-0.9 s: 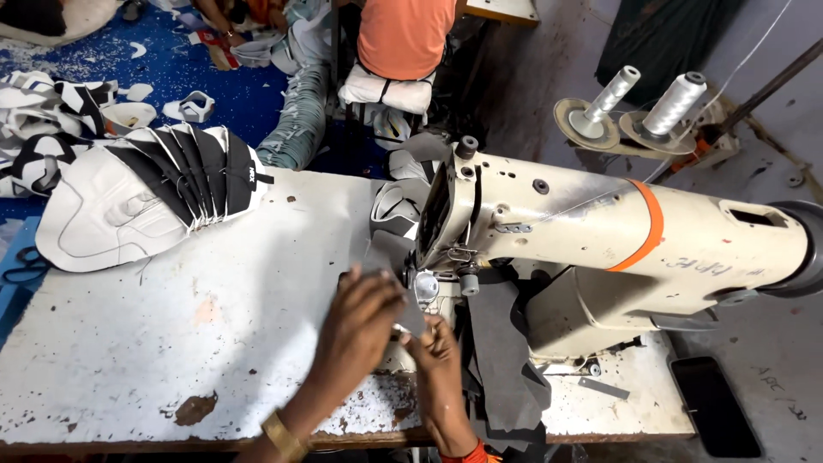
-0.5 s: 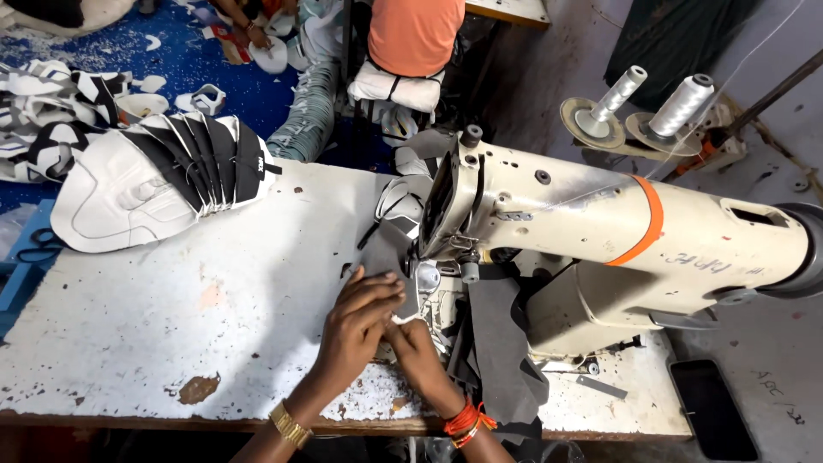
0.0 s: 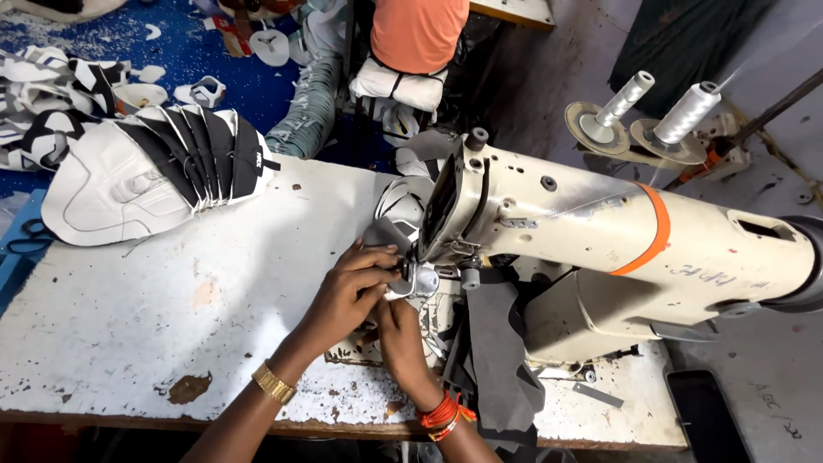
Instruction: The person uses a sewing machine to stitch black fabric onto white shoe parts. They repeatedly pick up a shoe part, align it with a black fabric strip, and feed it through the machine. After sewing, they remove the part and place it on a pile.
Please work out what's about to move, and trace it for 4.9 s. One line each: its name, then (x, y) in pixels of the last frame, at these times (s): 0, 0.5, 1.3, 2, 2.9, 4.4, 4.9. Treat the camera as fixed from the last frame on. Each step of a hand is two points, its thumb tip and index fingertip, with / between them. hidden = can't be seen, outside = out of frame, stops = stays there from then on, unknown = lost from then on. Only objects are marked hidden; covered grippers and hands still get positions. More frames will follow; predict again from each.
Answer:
black and white shoe part with dark fabric lining: (391, 264) (385, 301) (395, 315) (402, 317) (377, 204) (399, 228) (399, 228)
black and white shoe part: hidden hidden hidden hidden hidden (289, 273) (337, 302)
left hand: (383, 286)/(396, 277) (388, 294)/(394, 281) (394, 292)/(393, 277) (393, 284)/(392, 265) (390, 272)/(379, 218) (305, 295)/(308, 282) (355, 311)/(316, 262)
right hand: (379, 298)/(367, 321) (392, 308)/(384, 319) (406, 305)/(409, 305) (540, 330)/(542, 306) (787, 276)/(786, 268) unknown

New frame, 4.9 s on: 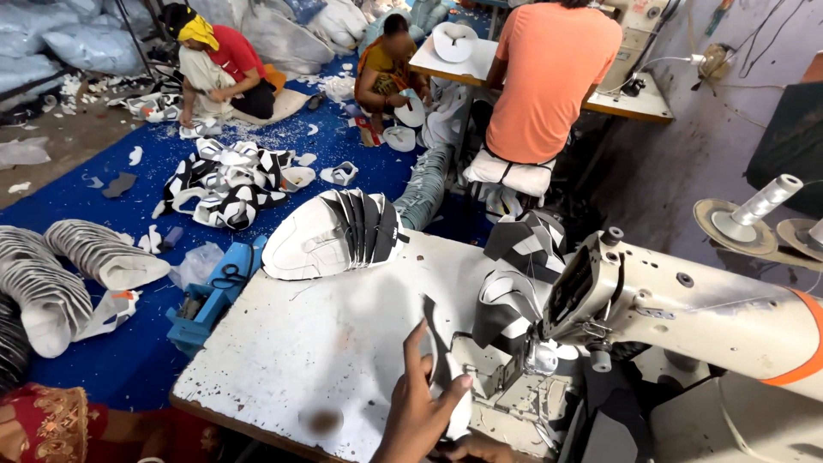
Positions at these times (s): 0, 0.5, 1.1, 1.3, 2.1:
black and white shoe part: (446, 373) (440, 386) (467, 379) (470, 378) (473, 355)
left hand: (463, 385)/(429, 331) (451, 394)/(428, 368) (474, 437)/(479, 419) (451, 419)/(477, 419) (482, 415)/(483, 395)

